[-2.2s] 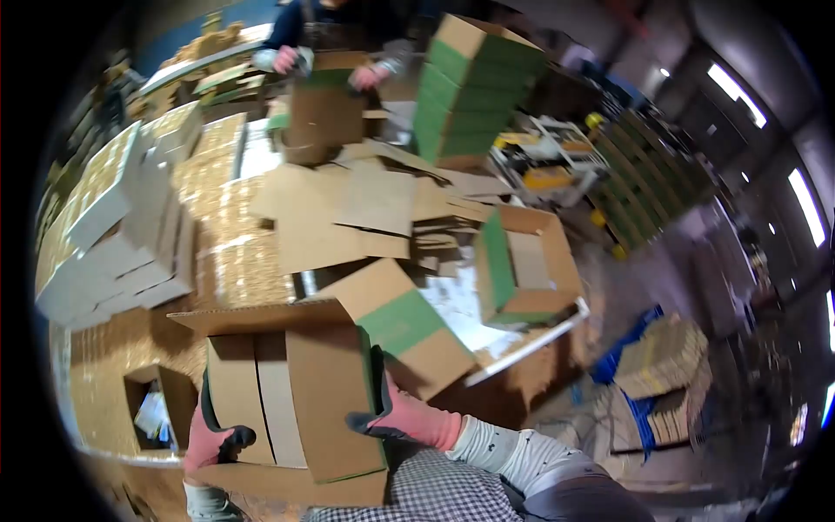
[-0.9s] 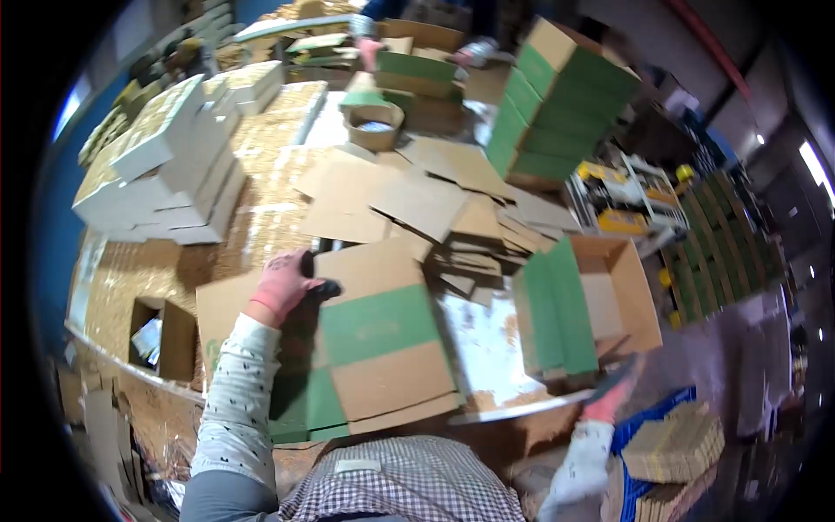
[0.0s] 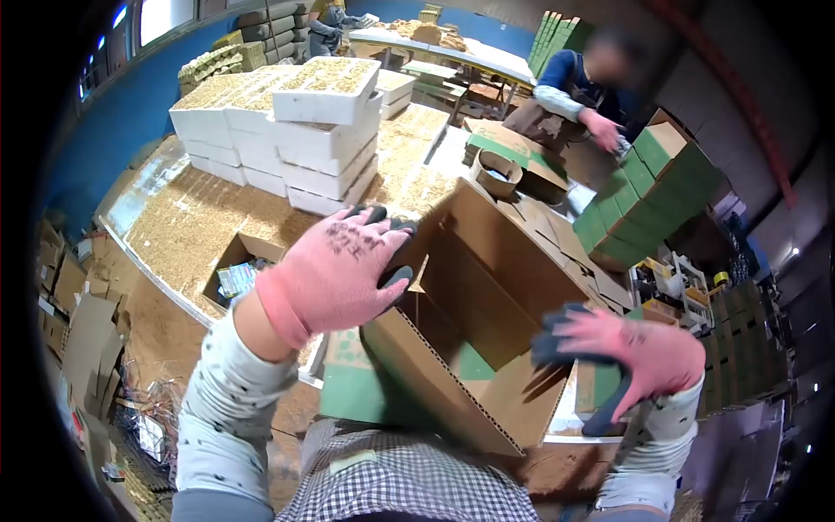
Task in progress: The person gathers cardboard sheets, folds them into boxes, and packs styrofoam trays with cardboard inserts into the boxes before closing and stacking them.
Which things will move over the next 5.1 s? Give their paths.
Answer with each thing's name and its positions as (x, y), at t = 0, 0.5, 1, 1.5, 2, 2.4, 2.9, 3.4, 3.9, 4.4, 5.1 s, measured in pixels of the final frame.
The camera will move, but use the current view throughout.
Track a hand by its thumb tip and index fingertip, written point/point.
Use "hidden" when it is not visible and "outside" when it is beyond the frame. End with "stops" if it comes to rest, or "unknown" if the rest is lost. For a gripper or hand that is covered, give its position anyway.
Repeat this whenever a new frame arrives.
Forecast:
filled white styrofoam tray: hidden hidden (306, 300) (284, 308) (285, 236) (504, 269) (451, 300) (460, 306) (460, 306) hidden hidden
flat cardboard sheet: hidden hidden hidden hidden hidden hidden hidden (535, 252) (549, 206) (508, 285) (508, 285)
left hand: (400, 274)/(403, 227) (455, 240)/(436, 203) (277, 309)/(271, 296) (287, 340)/(254, 348) (240, 323)/(242, 310) (418, 280)/(411, 226) (227, 283)/(215, 278) (225, 262)/(216, 243) (442, 285)/(457, 254) (393, 292)/(406, 261) (412, 334)/(378, 268)
right hand: (584, 403)/(545, 326) (505, 328)/(507, 289) (512, 372)/(515, 351) (506, 371)/(496, 342) (510, 379)/(503, 308) (600, 310)/(584, 302) (510, 323)/(515, 285) (556, 273)/(562, 283) (581, 242)/(571, 220) (554, 286)/(544, 254) (496, 304)/(490, 301)

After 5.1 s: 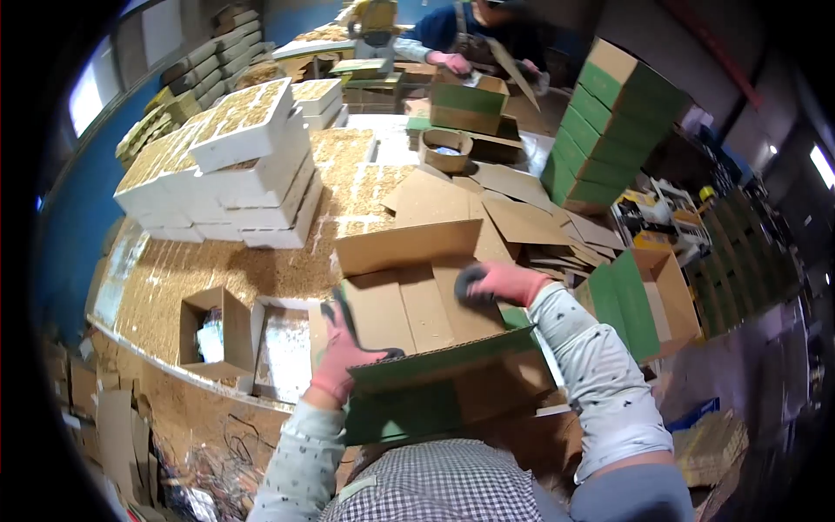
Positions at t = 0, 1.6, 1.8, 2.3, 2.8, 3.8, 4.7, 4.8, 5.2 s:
green and brown cardboard box: (431, 313) (675, 299) (681, 306) (674, 300) stops
green and brown cardboard box: (437, 405) (437, 405) (437, 405) (446, 347) (410, 304) (456, 340) (353, 358) (349, 378) (357, 388)
left hand: (387, 348)/(333, 292) (598, 277)/(597, 275) (593, 270)/(595, 276) (411, 321)/(396, 295) (395, 283)/(396, 228) (412, 248)/(401, 210) (241, 386)/(242, 348) (263, 395)/(246, 350) (268, 408)/(244, 347)
right hand: (463, 294)/(459, 291) (669, 374)/(667, 362) (665, 379)/(659, 368) (564, 343)/(551, 340) (518, 289)/(536, 222) (511, 256)/(501, 233) (465, 381)/(446, 345) (452, 404)/(427, 377) (434, 300)/(449, 304)

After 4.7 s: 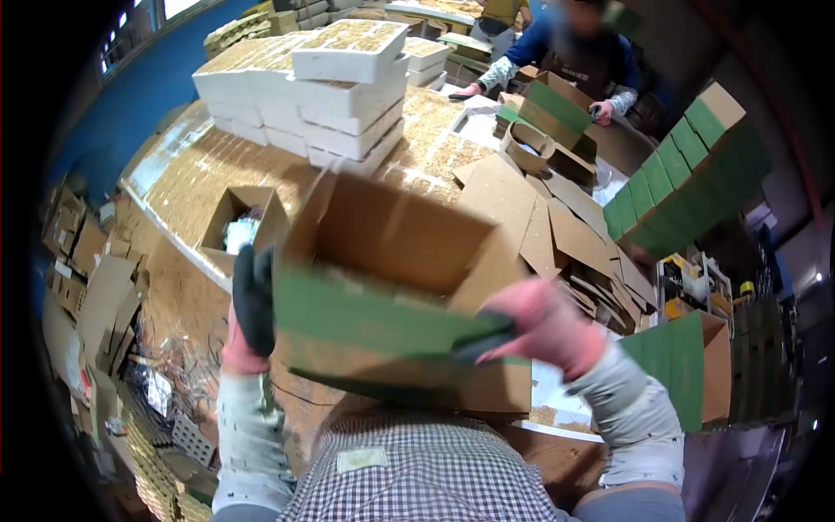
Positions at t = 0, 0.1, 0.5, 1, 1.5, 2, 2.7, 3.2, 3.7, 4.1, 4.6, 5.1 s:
green and brown cardboard box: (398, 287) (380, 309) (380, 324) (374, 323) (400, 331) (400, 299) (400, 299) (400, 299) (400, 299) (401, 314) (764, 389) (717, 367)
filled white styrofoam tray: (419, 214) (419, 214) (419, 214) (422, 211) (411, 198) (403, 311) (403, 311) (403, 311) hidden hidden hidden hidden
flat cardboard sheet: hidden hidden hidden hidden hidden hidden (536, 151) (577, 204) (401, 298) (402, 325) hidden hidden
small colorful packet: hidden hidden hidden hidden hidden hidden hidden (327, 183) (486, 314) hidden hidden hidden
left hand: (264, 278)/(280, 242) (283, 293)/(284, 245) (281, 309)/(283, 242) (281, 306)/(282, 258) (329, 239)/(338, 223) (324, 239)/(335, 209) (240, 226)/(239, 207) (282, 211)/(293, 187) (290, 276)/(311, 197) (359, 315)/(359, 271) (685, 327)/(692, 300) (664, 329)/(667, 314)
right hand: (492, 354)/(487, 313) (468, 373)/(455, 338) (474, 277)/(485, 288) (444, 223)/(452, 222) (504, 227)/(485, 199) (456, 276)/(449, 252) (607, 217)/(617, 202) (655, 310)/(667, 291) (514, 321)/(524, 308) (462, 366)/(497, 331) (740, 450)/(745, 441) (734, 390)/(736, 394)

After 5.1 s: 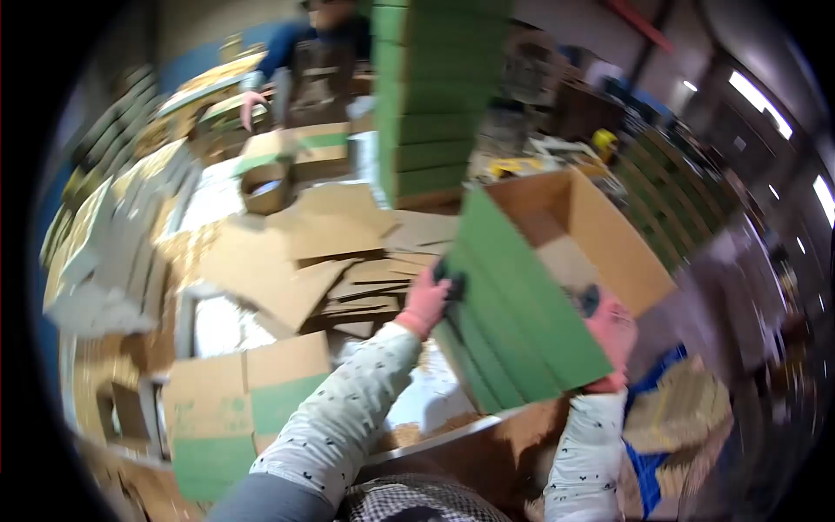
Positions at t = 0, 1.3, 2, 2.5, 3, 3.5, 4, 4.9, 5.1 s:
green and brown cardboard box: (555, 281) (427, 302) stops
green and brown cardboard box: (248, 411) (181, 394) (214, 399) (145, 305) (222, 401) (236, 407) (250, 423) stops
filled white styrofoam tray: (86, 236) (86, 236) (86, 236) (86, 236) (86, 236) (80, 251) (162, 361) (207, 421) (207, 421)
flat cardboard sheet: hidden hidden hidden hidden hidden hidden hidden (255, 240) (228, 248)
left hand: (447, 281)/(444, 259) (113, 389)/(112, 363) (83, 405)/(82, 380) (92, 357)/(101, 347) (121, 419)/(102, 383) (123, 417)/(113, 378) (114, 389)/(118, 371) (106, 409)/(96, 410) (99, 413)/(97, 416)
right hand: (602, 298)/(616, 295) (169, 453)/(142, 393) (195, 342)/(214, 338) (86, 284)/(84, 245) (145, 421)/(155, 406) (86, 247)/(92, 252) (181, 309)/(183, 304) (285, 293)/(287, 256) (268, 280)/(264, 258)

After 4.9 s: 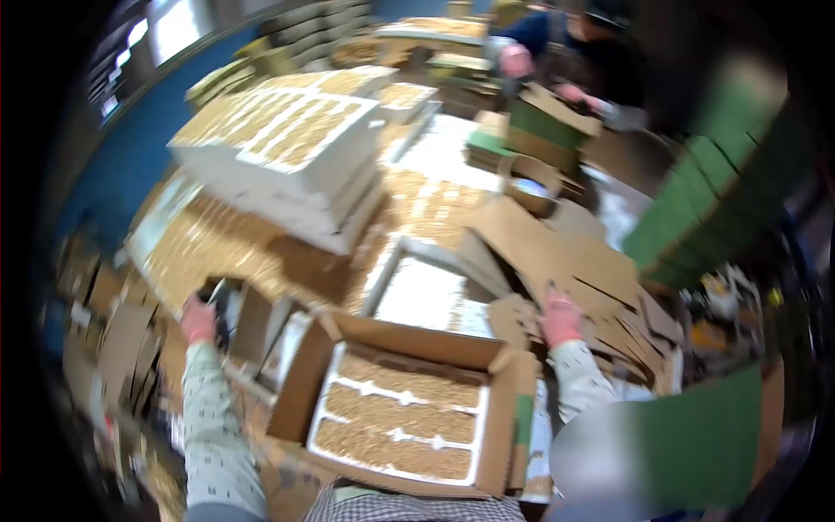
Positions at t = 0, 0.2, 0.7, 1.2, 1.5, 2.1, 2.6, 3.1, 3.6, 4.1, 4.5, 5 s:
green and brown cardboard box: (404, 407) (404, 407) (404, 407) (404, 407) (404, 398) hidden (770, 424) stops
green and brown cardboard box: (309, 463) (309, 463) (309, 463) (309, 463) (309, 463) (309, 463) (309, 463) (436, 385) (380, 426) (440, 395) (431, 404) (440, 377)
flat cardboard sheet: (528, 248) (508, 244) (546, 285) (385, 426) hidden hidden hidden hidden hidden hidden hidden hidden
left hand: (214, 302)/(197, 294) (200, 301)/(193, 300) (304, 435)/(310, 409) (285, 429)/(273, 346) (340, 444)/(339, 388) (736, 383)/(743, 355) (700, 389)/(705, 368) (417, 345)/(415, 302) (304, 500)/(324, 480) (413, 331)/(406, 309) (272, 377)/(288, 338) (298, 158)/(296, 165)
right hand: (536, 319)/(558, 287) (545, 308)/(551, 284) (526, 317)/(532, 294) (504, 442)/(509, 424) (469, 442)/(501, 413) unknown

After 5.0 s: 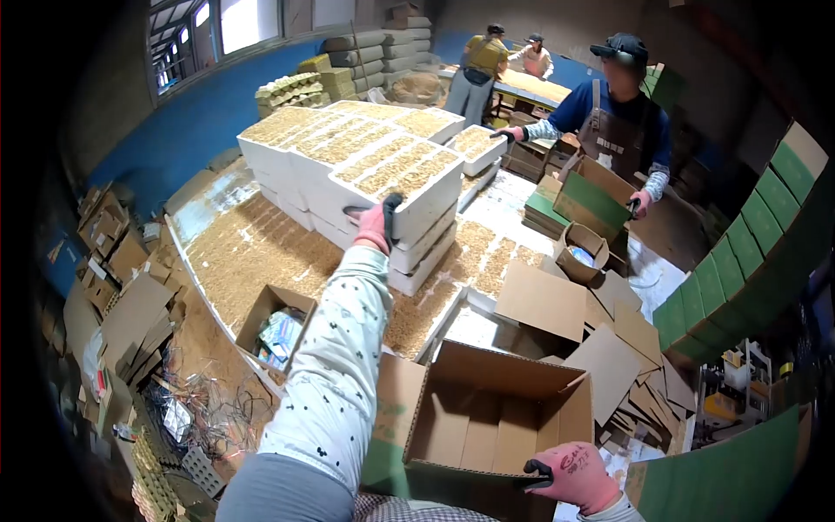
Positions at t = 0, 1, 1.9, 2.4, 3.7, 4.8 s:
green and brown cardboard box: (391, 431) (391, 431) (391, 431) (391, 431) (391, 431) (473, 415)
filled white styrofoam tray: (397, 176) (483, 422) (515, 427) hidden hidden hidden
flat cardboard sheet: hidden hidden (644, 323) (511, 437) hidden hidden
left hand: (393, 196)/(383, 200) (332, 356)/(319, 324) (426, 379)/(445, 362) (432, 436)/(458, 395) (777, 434)/(783, 417) (509, 465)/(545, 425)
right hand: (527, 487)/(537, 470) (558, 451)/(568, 416) (652, 369)/(661, 351) (579, 440)/(585, 417) unknown

